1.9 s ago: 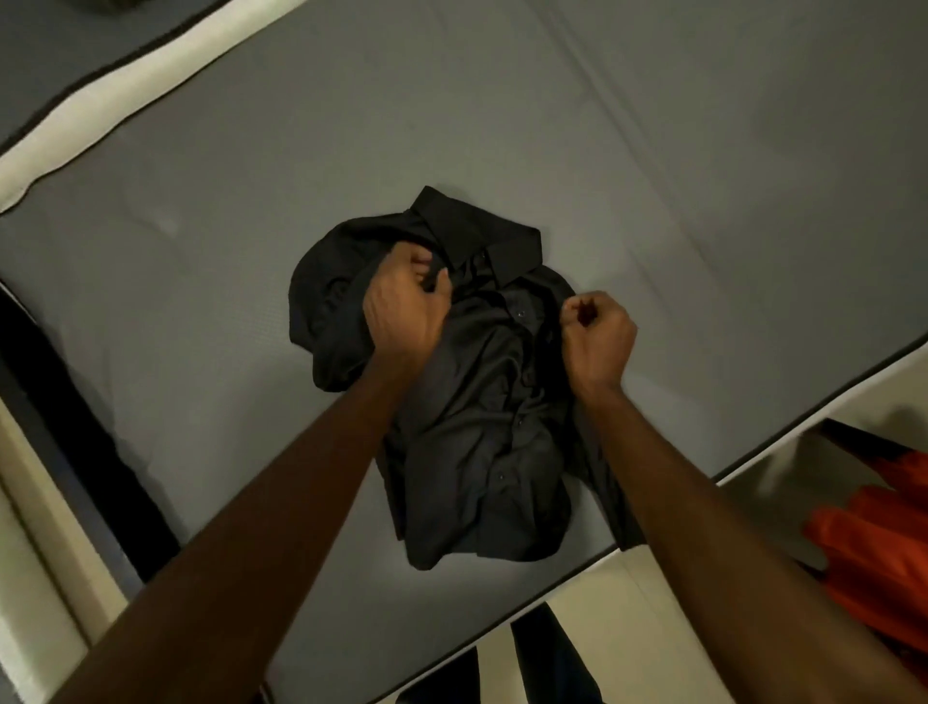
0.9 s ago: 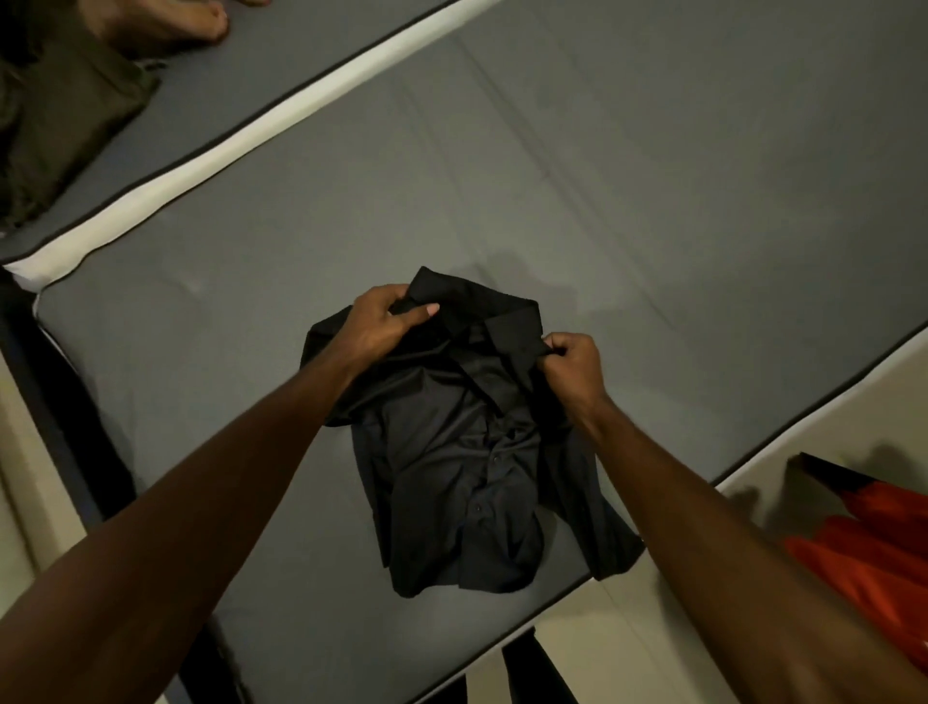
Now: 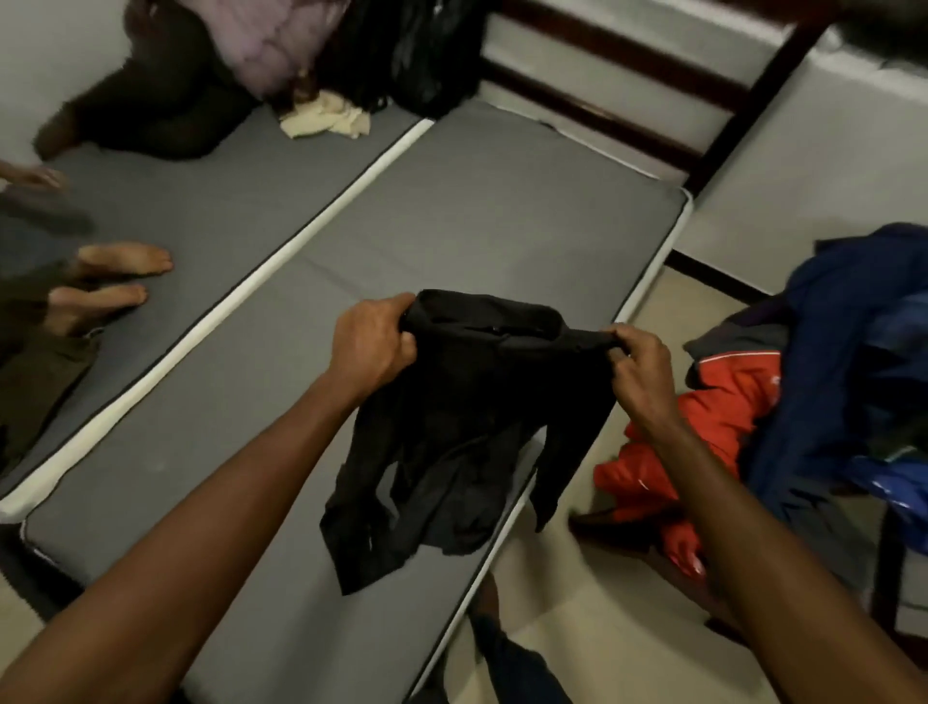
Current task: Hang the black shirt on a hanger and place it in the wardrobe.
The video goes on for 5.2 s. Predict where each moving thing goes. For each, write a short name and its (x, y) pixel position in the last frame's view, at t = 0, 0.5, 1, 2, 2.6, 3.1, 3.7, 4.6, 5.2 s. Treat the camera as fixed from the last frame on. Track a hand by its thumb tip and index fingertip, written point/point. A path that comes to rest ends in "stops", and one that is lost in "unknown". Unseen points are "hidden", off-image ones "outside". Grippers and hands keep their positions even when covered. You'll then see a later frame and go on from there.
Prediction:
black shirt: (464, 421) (747, 476) outside hidden hidden hidden hidden hidden hidden
left hand: (406, 338)/(412, 325) (684, 355)/(624, 358) outside unknown
right hand: (616, 355)/(598, 347) outside unknown

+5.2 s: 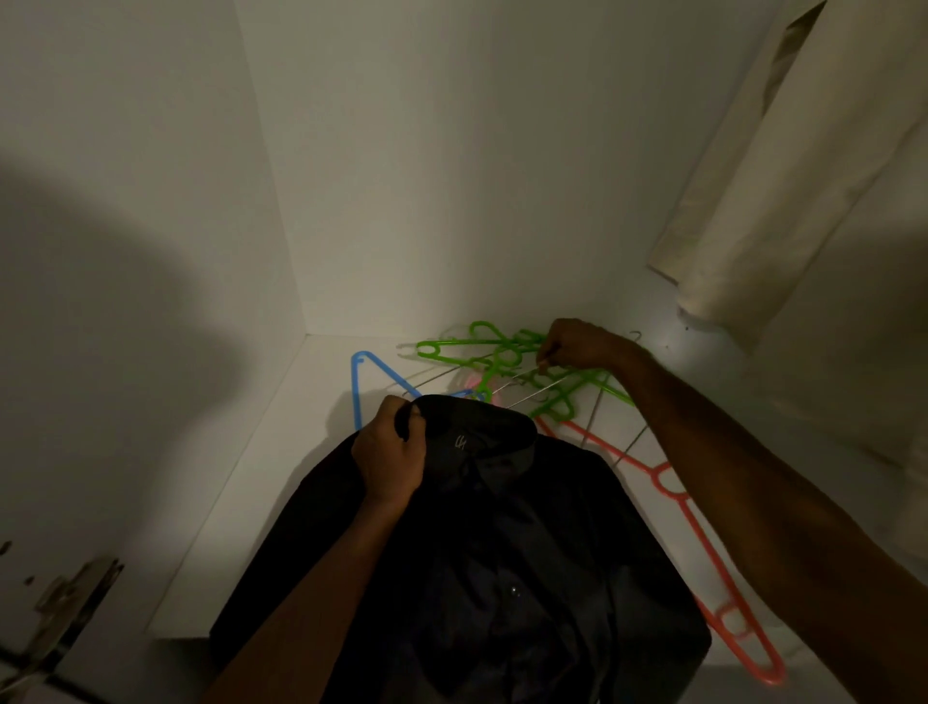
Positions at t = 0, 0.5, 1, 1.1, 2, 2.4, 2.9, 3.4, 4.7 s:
silver wire hanger: (515, 385) (533, 342) (543, 381) (545, 382) (537, 394) (523, 392) (546, 379) (527, 400) (497, 393)
green plastic hanger: (558, 360) (547, 332) (606, 357) (609, 359) (654, 397) stops
green plastic hanger: (500, 363) (533, 391) (543, 416) (553, 417) (558, 426) (552, 428) (487, 387) (480, 417) (480, 417)
left hand: (408, 408)/(408, 412) (403, 413)/(410, 425) (423, 411)/(419, 419) (430, 414)/(426, 411) (442, 429)/(437, 409) (434, 436)/(433, 408) (419, 426)/(412, 403) (432, 428)/(437, 410) (452, 436)/(463, 411)
right hand: (546, 366)/(543, 363) (574, 357)/(568, 358) (569, 378)/(564, 391) (573, 380)/(570, 390) (539, 408)/(544, 404) (579, 393)/(544, 393) (613, 391)/(579, 389) (567, 419)/(545, 410) (498, 427)/(520, 390)

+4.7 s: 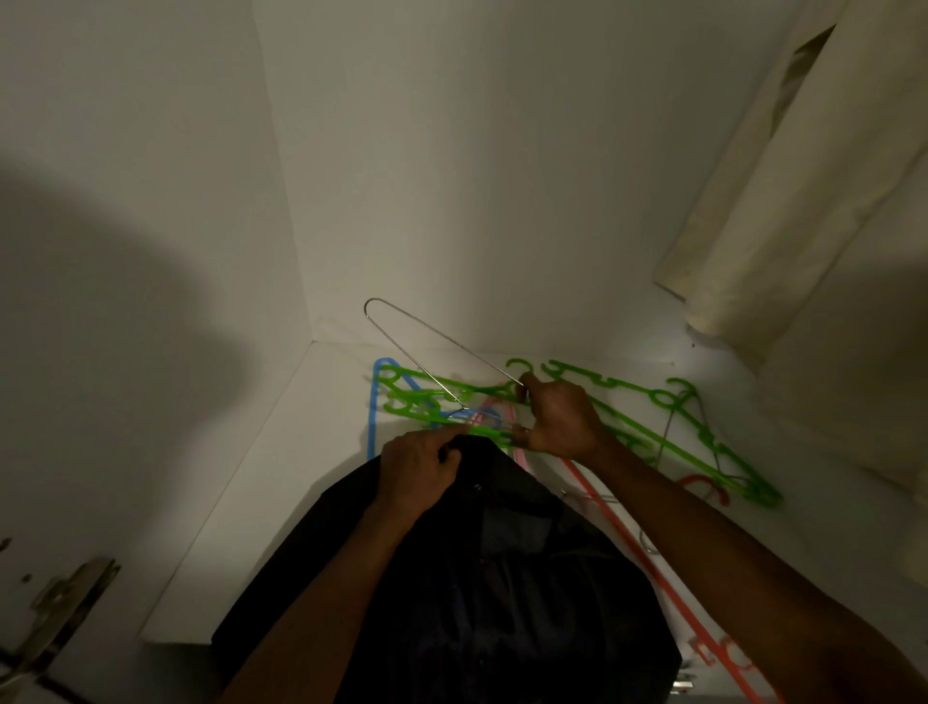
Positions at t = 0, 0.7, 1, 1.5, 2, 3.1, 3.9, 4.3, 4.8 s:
black shirt: (471, 581) (473, 578) (473, 577) (476, 569) (464, 562) (458, 593) (440, 622) (438, 624) (445, 617)
silver wire hanger: (500, 404) (509, 408) (512, 403) (493, 403) (473, 383) (505, 296) (467, 292) (485, 391) (510, 424)
left hand: (454, 446)/(466, 422) (444, 439)/(447, 425) (447, 441)/(455, 420) (442, 437)/(444, 419) (438, 440)/(436, 423) (444, 465)/(433, 452) (431, 462)/(454, 465) (430, 430)/(442, 465) (455, 455)/(455, 467)
right hand: (501, 438)/(524, 402) (527, 436)/(550, 422) (541, 438)/(562, 424) (507, 438)/(542, 427) (485, 423)/(517, 404) (476, 325)/(481, 305) (540, 216)/(506, 202) (564, 346)/(548, 338) (504, 420)/(508, 370)

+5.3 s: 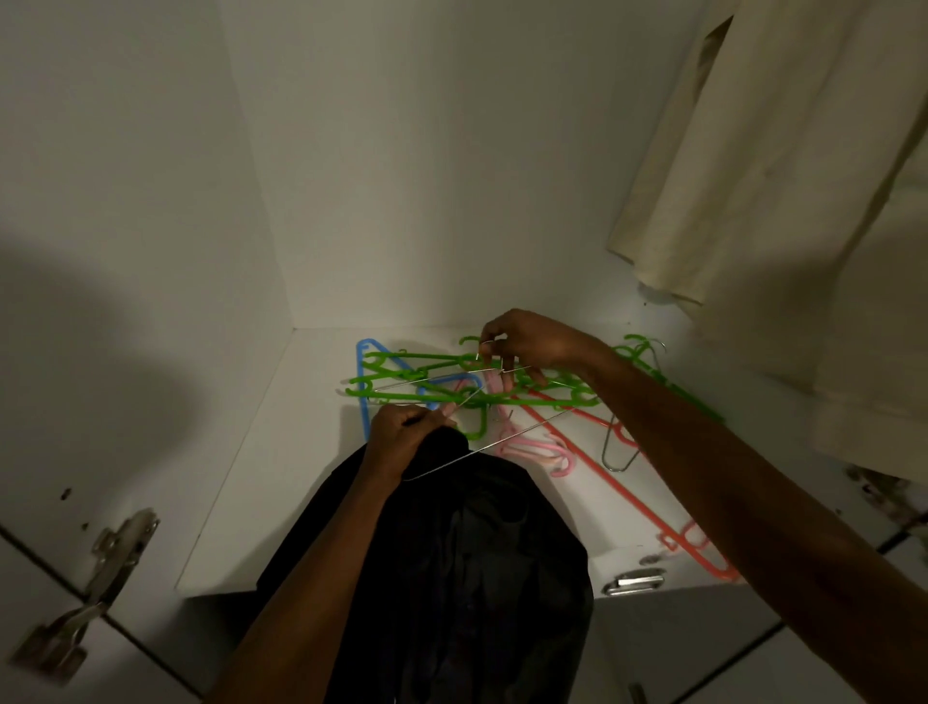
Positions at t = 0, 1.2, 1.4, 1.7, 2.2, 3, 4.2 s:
black shirt: (450, 573) (447, 537) (443, 520) (451, 501) (456, 498) (444, 505) (442, 539)
silver wire hanger: (500, 406) (476, 369) (483, 369) (472, 341) (484, 334) (489, 373) (490, 395)
left hand: (444, 399)/(451, 417) (448, 363)/(433, 368) (431, 341)/(429, 342) (396, 322)/(423, 314) (403, 270)/(427, 310) (414, 321)/(423, 323) (432, 344)/(416, 358)
right hand: (487, 349)/(489, 355) (491, 344)/(482, 352) (499, 357)/(493, 337) (509, 368)/(503, 343) (527, 382)/(511, 361) (518, 442)/(516, 412) (496, 432)/(464, 383)

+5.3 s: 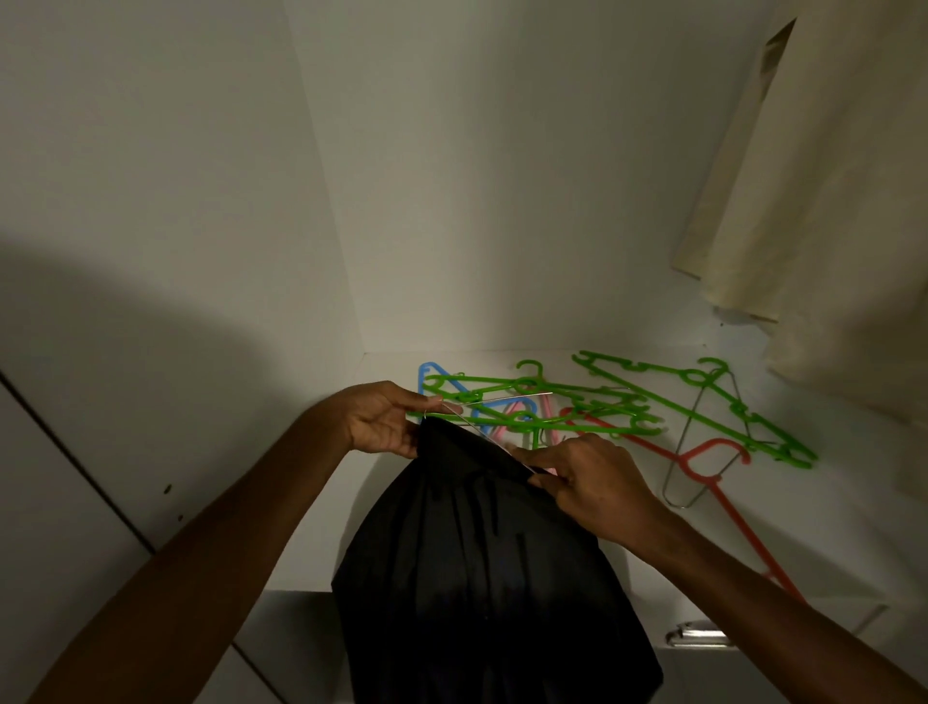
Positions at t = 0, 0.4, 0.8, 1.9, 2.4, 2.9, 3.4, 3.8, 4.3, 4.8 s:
black shirt: (486, 573) (487, 593) (495, 581) (502, 598) stops
silver wire hanger: (486, 441) (479, 454) (486, 434) (529, 438) stops
left hand: (438, 406)/(449, 415) (442, 424)/(463, 397) (447, 420)/(459, 412) (495, 469)/(494, 459) (486, 469)/(490, 460) (495, 482)/(493, 471) (494, 475)/(491, 472) (494, 481)/(493, 479) (487, 468)/(485, 466) (491, 473)/(484, 467)
right hand: (532, 472)/(506, 441) (525, 489)/(502, 469) (533, 472)/(516, 450) (526, 450)/(515, 435) (498, 481)/(501, 465) (501, 487)/(502, 468) (497, 484)/(499, 466) (507, 485)/(502, 469) (499, 479)/(498, 465) (494, 478)/(498, 465)

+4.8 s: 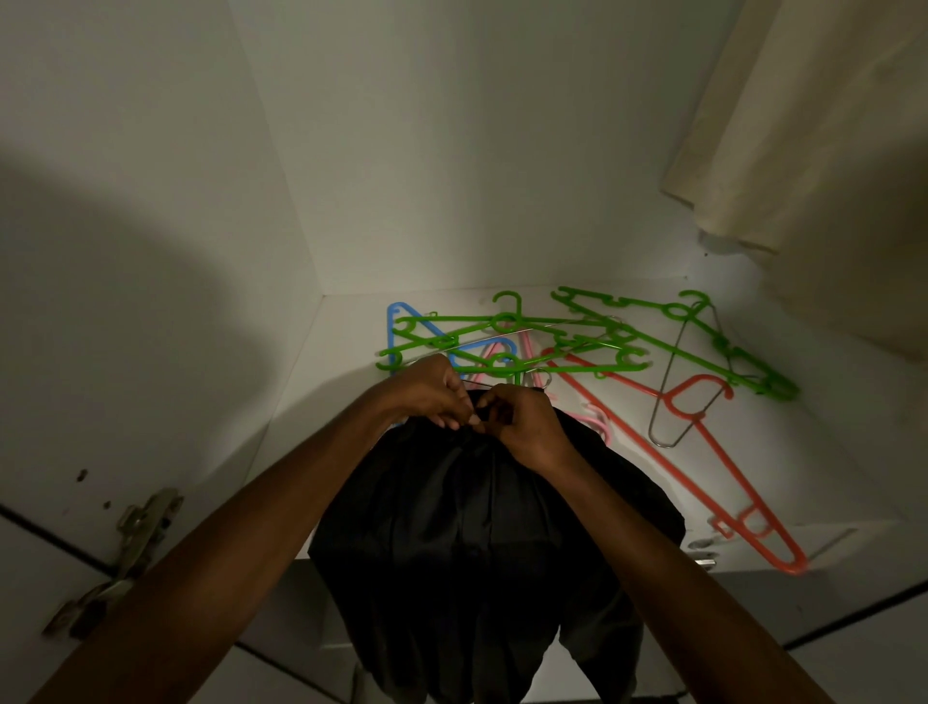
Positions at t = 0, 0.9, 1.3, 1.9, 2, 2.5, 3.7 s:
silver wire hanger: (508, 383) (508, 383) (508, 383) (508, 383) (508, 383) (508, 383) (462, 412)
left hand: (472, 422)/(464, 416) (475, 427)/(471, 423) (463, 405)/(460, 405) (463, 407)/(454, 415) (461, 407)/(450, 412) (470, 419)/(467, 417) (402, 410)/(389, 403)
right hand: (475, 426)/(479, 412) (484, 428)/(478, 412) (481, 419)/(477, 416) (496, 425)/(489, 427) (497, 426)/(490, 427) (492, 428)/(493, 424) (535, 396)/(539, 384)

